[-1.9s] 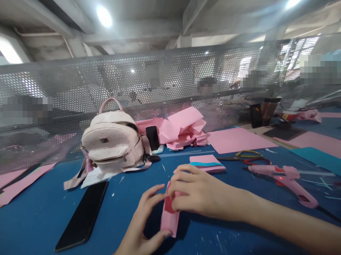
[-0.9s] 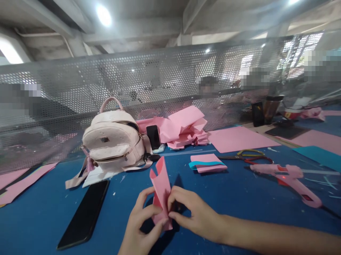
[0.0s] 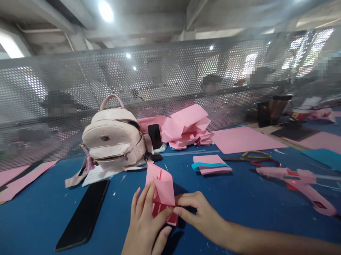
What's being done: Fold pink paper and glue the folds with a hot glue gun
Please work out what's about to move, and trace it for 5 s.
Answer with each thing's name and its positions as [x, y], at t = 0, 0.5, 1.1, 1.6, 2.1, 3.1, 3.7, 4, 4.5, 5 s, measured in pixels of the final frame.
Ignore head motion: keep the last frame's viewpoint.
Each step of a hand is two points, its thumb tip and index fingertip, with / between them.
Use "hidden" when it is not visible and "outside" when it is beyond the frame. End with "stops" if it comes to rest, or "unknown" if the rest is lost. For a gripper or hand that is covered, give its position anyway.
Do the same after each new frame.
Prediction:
folded pink paper: [163, 194] [164, 207] [171, 226] [170, 238] [166, 203] [169, 212] [166, 215] [168, 228] [168, 215] [172, 228]
left hand: [166, 220]/[174, 207] [144, 204]/[144, 183] [157, 246]/[173, 216] outside/[175, 229] [134, 183]/[152, 177] [159, 225]/[166, 209] [159, 224]/[162, 205] [165, 234]/[169, 215] [161, 222]/[166, 204] [166, 237]/[166, 211]
right hand: [171, 209]/[171, 219] [184, 202]/[196, 207] [192, 215]/[201, 214] [194, 237]/[188, 246] [179, 208]/[173, 209] [177, 204]/[174, 228] [177, 223]/[175, 204] [176, 238]/[179, 230] [174, 216]/[176, 202] [178, 234]/[181, 226]

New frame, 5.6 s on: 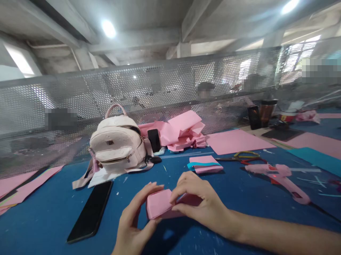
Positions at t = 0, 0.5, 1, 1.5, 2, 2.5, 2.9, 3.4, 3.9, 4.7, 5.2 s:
folded pink paper: [164, 204] [166, 216] [160, 205] [151, 195] [150, 195] [149, 196] [145, 194] [141, 191] [139, 193] [163, 213] [163, 214]
left hand: [159, 214]/[155, 185] [158, 200]/[162, 199] [165, 210]/[165, 219] [160, 206]/[165, 205] [162, 203]/[166, 205] [159, 204]/[164, 204] [161, 207]/[168, 205] [154, 205]/[158, 203] [155, 208]/[159, 207] [162, 213]/[161, 230] [163, 216]/[163, 229]
right hand: [171, 205]/[171, 204] [172, 203]/[171, 205] [160, 199]/[159, 193] [160, 207]/[151, 201] [157, 206]/[152, 202] [159, 207]/[154, 201] [161, 207]/[159, 203] [164, 201]/[160, 198] [163, 204]/[162, 203] [164, 222]/[158, 205] [166, 215]/[167, 214]

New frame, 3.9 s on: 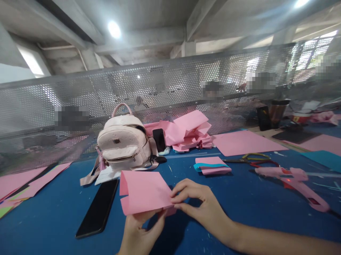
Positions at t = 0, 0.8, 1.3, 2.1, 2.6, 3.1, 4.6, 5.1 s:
folded pink paper: [148, 193] [173, 215] [174, 215] [158, 199] [151, 197] [152, 198] [167, 213] [162, 201]
left hand: [164, 209]/[169, 208] [173, 215]/[171, 231] [174, 218]/[173, 230] [173, 212]/[181, 212] [170, 214]/[172, 211] [163, 218]/[173, 208] [158, 196]/[162, 203] [159, 188]/[131, 157]
right hand: [174, 205]/[173, 204] [176, 223]/[168, 206] [179, 217]/[178, 216] [174, 213]/[171, 208] [176, 214]/[170, 211] [176, 210]/[174, 209] [171, 248]/[165, 205] [173, 217]/[169, 196]

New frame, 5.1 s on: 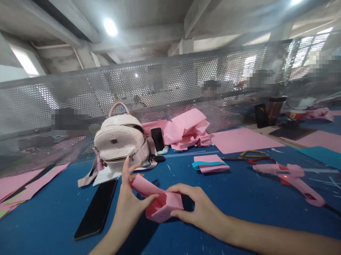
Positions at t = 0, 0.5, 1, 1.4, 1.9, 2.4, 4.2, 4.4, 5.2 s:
folded pink paper: [159, 201] [159, 202] [159, 202] [157, 203] [156, 207] [154, 207] [166, 210] [162, 211] [159, 199]
pink hot glue gun: [289, 175] [289, 175] [289, 175] [289, 175] [289, 175] [289, 175] [289, 175] [286, 174] [191, 184]
left hand: [156, 188]/[127, 157] [156, 193]/[150, 178] [157, 197]/[155, 202] [157, 202]/[159, 203] [159, 201]/[160, 206] [157, 200]/[160, 207] [157, 214]/[168, 212] [155, 207]/[165, 204] [155, 198]/[163, 198]
right hand: [171, 217]/[166, 196] [171, 211]/[166, 194] [175, 218]/[168, 190] [176, 217]/[169, 192] [182, 212]/[168, 203] [184, 214]/[167, 194] unknown

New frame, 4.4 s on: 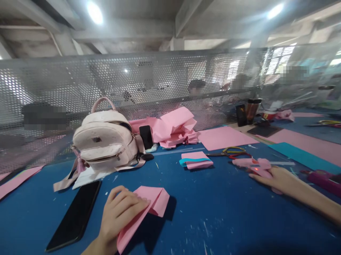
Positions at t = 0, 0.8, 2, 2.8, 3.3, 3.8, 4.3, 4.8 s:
folded pink paper: [146, 210] [144, 198] [144, 195] [144, 197] [143, 199] stops
pink hot glue gun: [259, 167] [174, 181] [173, 178] [175, 174] [181, 181] [180, 179] [180, 189] [177, 193]
left hand: [139, 207]/[149, 203] [139, 197]/[148, 196] [140, 194]/[148, 197] [138, 193]/[146, 194] [136, 196]/[146, 196] [138, 196]/[146, 195] [140, 197]/[147, 196] [141, 198]/[148, 197]
right hand: [251, 172]/[257, 174] [180, 203]/[183, 215] [180, 198]/[187, 218] [182, 193]/[194, 214] [187, 201]/[196, 215] [187, 197]/[197, 214] [185, 208]/[193, 221] [184, 212]/[186, 220]

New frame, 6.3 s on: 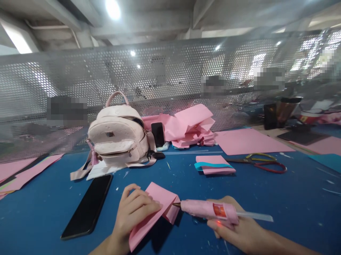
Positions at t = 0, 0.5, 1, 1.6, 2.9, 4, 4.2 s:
pink hot glue gun: [215, 213] [213, 216] [214, 210] [216, 213] [211, 231] [219, 199] [222, 201]
left hand: [153, 205]/[162, 206] [155, 207]/[163, 207] [155, 208]/[162, 207] [154, 205]/[162, 205] [154, 206]/[162, 206] [157, 222]/[162, 207] [156, 222]/[161, 208]
right hand: [208, 221]/[204, 222] [206, 228]/[199, 221] [208, 218]/[204, 213] [209, 220]/[204, 215] [205, 236]/[213, 238] [212, 206]/[212, 209] [213, 206]/[217, 210]

